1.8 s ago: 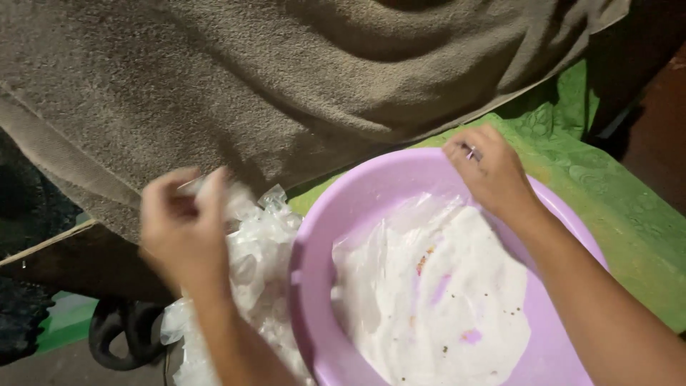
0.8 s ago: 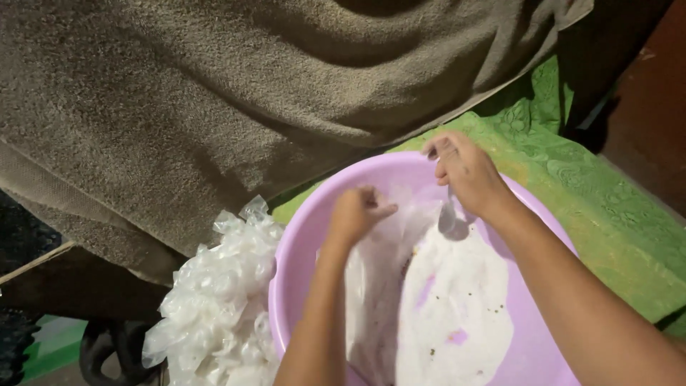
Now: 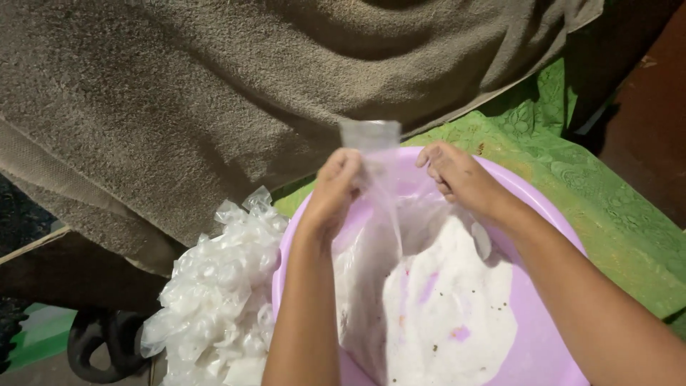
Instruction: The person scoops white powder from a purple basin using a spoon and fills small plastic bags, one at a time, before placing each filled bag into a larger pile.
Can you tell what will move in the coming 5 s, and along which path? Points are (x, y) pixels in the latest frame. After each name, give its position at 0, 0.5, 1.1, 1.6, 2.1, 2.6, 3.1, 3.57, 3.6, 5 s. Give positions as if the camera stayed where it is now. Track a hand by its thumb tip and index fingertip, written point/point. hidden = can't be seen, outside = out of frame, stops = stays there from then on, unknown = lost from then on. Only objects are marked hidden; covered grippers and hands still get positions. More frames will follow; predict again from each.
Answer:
metal spoon: (476, 227) (444, 214) (387, 261) (442, 155) (446, 145) (432, 156) (496, 126) (423, 163) (426, 165) (437, 173)
small clear plastic bag: (374, 172) (347, 184) (353, 198) (351, 204) (357, 205) (369, 213) (370, 200) (394, 195) (397, 193) (401, 195)
left hand: (362, 153)/(368, 162) (344, 156)/(347, 158) (353, 165)/(357, 180) (344, 162)/(344, 192) (351, 163)/(359, 193) (365, 172)/(371, 197) (358, 166)/(366, 174) (374, 155)/(385, 160) (379, 156)/(390, 163) (412, 212)/(415, 197)
right hand: (436, 153)/(421, 167) (439, 175)/(438, 184) (394, 216)/(395, 241) (497, 122)/(486, 123) (506, 115)/(493, 117) (482, 120)/(462, 130) (621, 91)/(572, 100) (399, 177)/(407, 156) (402, 172)/(408, 162) (407, 178)/(406, 174)

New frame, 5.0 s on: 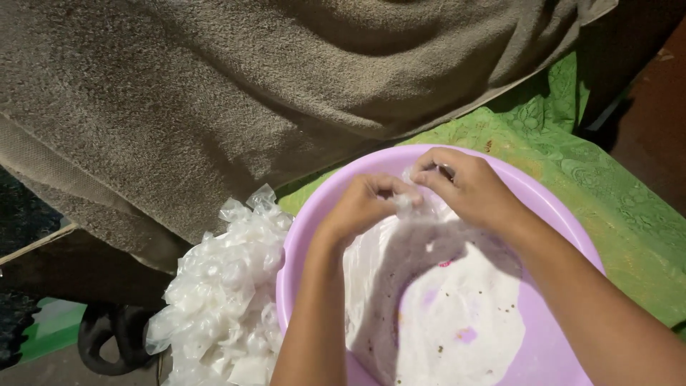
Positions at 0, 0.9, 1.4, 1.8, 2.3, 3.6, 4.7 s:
metal spoon: (446, 172) (468, 160) (469, 154) (498, 184) (477, 195) (426, 302) (481, 145)
small clear plastic bag: (408, 193) (427, 166) (173, 257) (191, 259) hidden hidden hidden
small clear plastic bag: hidden hidden hidden hidden hidden (346, 192) (369, 216)
left hand: (420, 210)/(423, 195) (436, 184)/(426, 183) (194, 235)/(182, 257) (210, 252)/(187, 253) (419, 209)/(418, 206) (356, 165)/(357, 168) (378, 184)/(369, 201)
right hand: (415, 176)/(414, 172) (443, 164)/(441, 155) (438, 146)/(440, 144) (489, 108)/(470, 116) (470, 150)/(452, 142) (398, 263)/(410, 283) (547, 85)/(511, 116)

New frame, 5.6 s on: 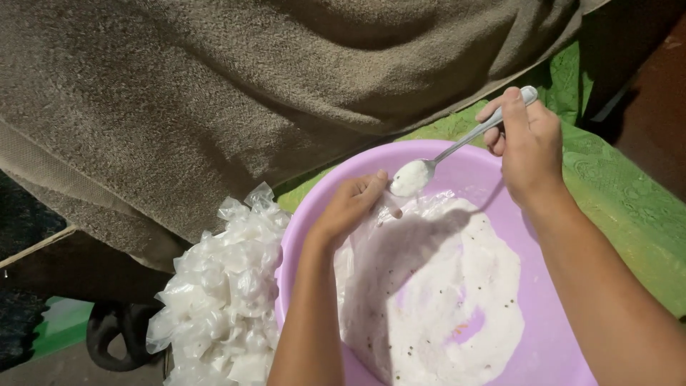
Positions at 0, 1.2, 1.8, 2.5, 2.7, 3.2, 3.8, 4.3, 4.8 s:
metal spoon: (461, 142) (460, 140) (485, 123) (490, 130) (480, 135) (516, 133) (468, 160) (480, 132) (435, 192)
small clear plastic bag: (381, 220) (390, 218) (388, 212) (390, 214) (389, 217) (384, 205) (408, 193) (402, 165) (398, 182)
left hand: (388, 172)/(400, 213) (393, 179)/(380, 208) (386, 176)/(412, 176) (392, 177)/(379, 207) (394, 178)/(386, 208) (366, 161)/(401, 160) (420, 213)/(435, 207) (387, 180)/(366, 193) (379, 151)/(382, 151)
right hand: (514, 87)/(483, 120) (506, 89)/(476, 120) (558, 74)/(520, 99) (560, 73)/(520, 102) (536, 77)/(504, 110) (605, 93)/(543, 116) (428, 155)/(438, 156) (452, 130)/(446, 127) (427, 202)/(412, 192)

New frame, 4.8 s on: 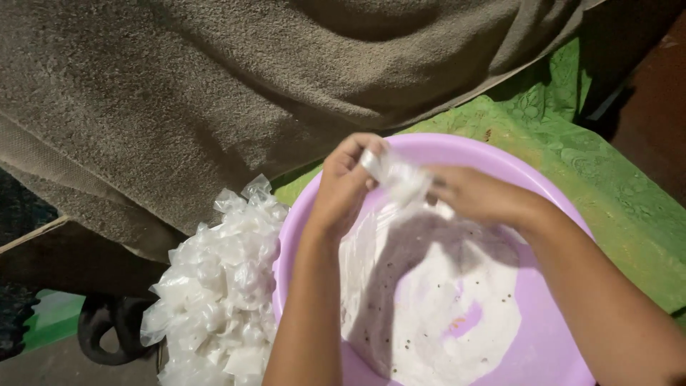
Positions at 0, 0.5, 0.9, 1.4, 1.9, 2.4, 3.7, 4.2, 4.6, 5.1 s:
metal spoon: (436, 188) (445, 151) (435, 164) (454, 153) (451, 157) (462, 145) (479, 181) (499, 203) (427, 290) (438, 202)
small clear plastic bag: (399, 177) (402, 159) (413, 154) (409, 167) (411, 164) (363, 164) hidden hidden hidden hidden
small clear plastic bag: hidden hidden hidden hidden hidden hidden hidden (384, 191) (365, 174) (363, 190)
left hand: (381, 144)/(384, 145) (395, 163)/(391, 149) (411, 165)/(406, 158) (409, 165)/(412, 177) (404, 157)/(406, 168) (355, 142)/(351, 154) (432, 210)/(426, 190) (384, 156)/(391, 164) (368, 154)/(368, 152) (381, 166)/(371, 155)
right hand: (428, 197)/(413, 187) (411, 168)/(420, 139) (415, 167)/(421, 163) (436, 154)/(431, 151) (422, 154)/(421, 152) (438, 143)/(432, 128) (459, 125)/(453, 142) (485, 193)/(493, 200) (409, 258)/(428, 272) (459, 158)/(450, 189)

